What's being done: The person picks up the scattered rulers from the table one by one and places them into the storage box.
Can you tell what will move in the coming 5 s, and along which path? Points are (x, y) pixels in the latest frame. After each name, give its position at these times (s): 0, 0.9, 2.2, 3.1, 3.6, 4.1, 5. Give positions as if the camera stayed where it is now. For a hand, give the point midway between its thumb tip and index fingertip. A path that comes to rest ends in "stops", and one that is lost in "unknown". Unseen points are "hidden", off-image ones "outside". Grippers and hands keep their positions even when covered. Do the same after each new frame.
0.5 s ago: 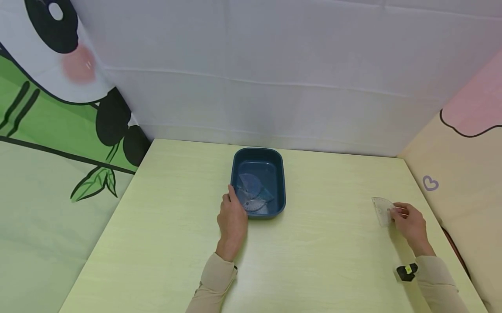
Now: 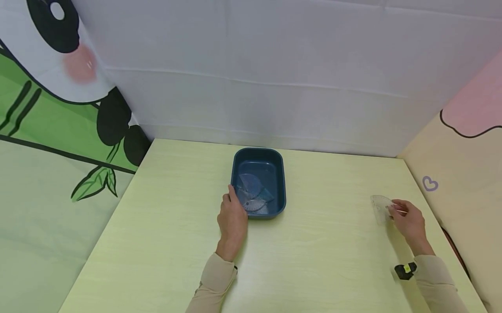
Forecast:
clear plastic protractor ruler: (382, 208) (369, 201) (352, 194) (335, 182) (322, 176) (312, 170) (296, 168)
right hand: (382, 204) (370, 196) (352, 187) (334, 177) (322, 171) (312, 165) (295, 162)

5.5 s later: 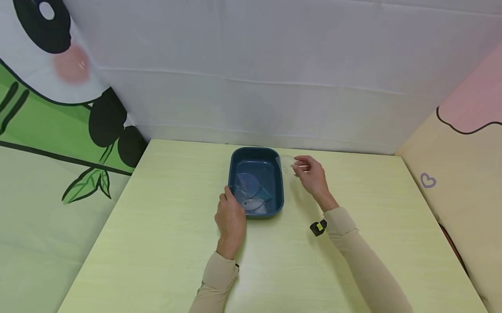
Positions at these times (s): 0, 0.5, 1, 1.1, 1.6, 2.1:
clear plastic protractor ruler: (286, 168) (281, 167) (276, 166) (274, 167) (268, 173) (264, 178)
right hand: (287, 162) (282, 161) (277, 161) (276, 161) (268, 168) (263, 172)

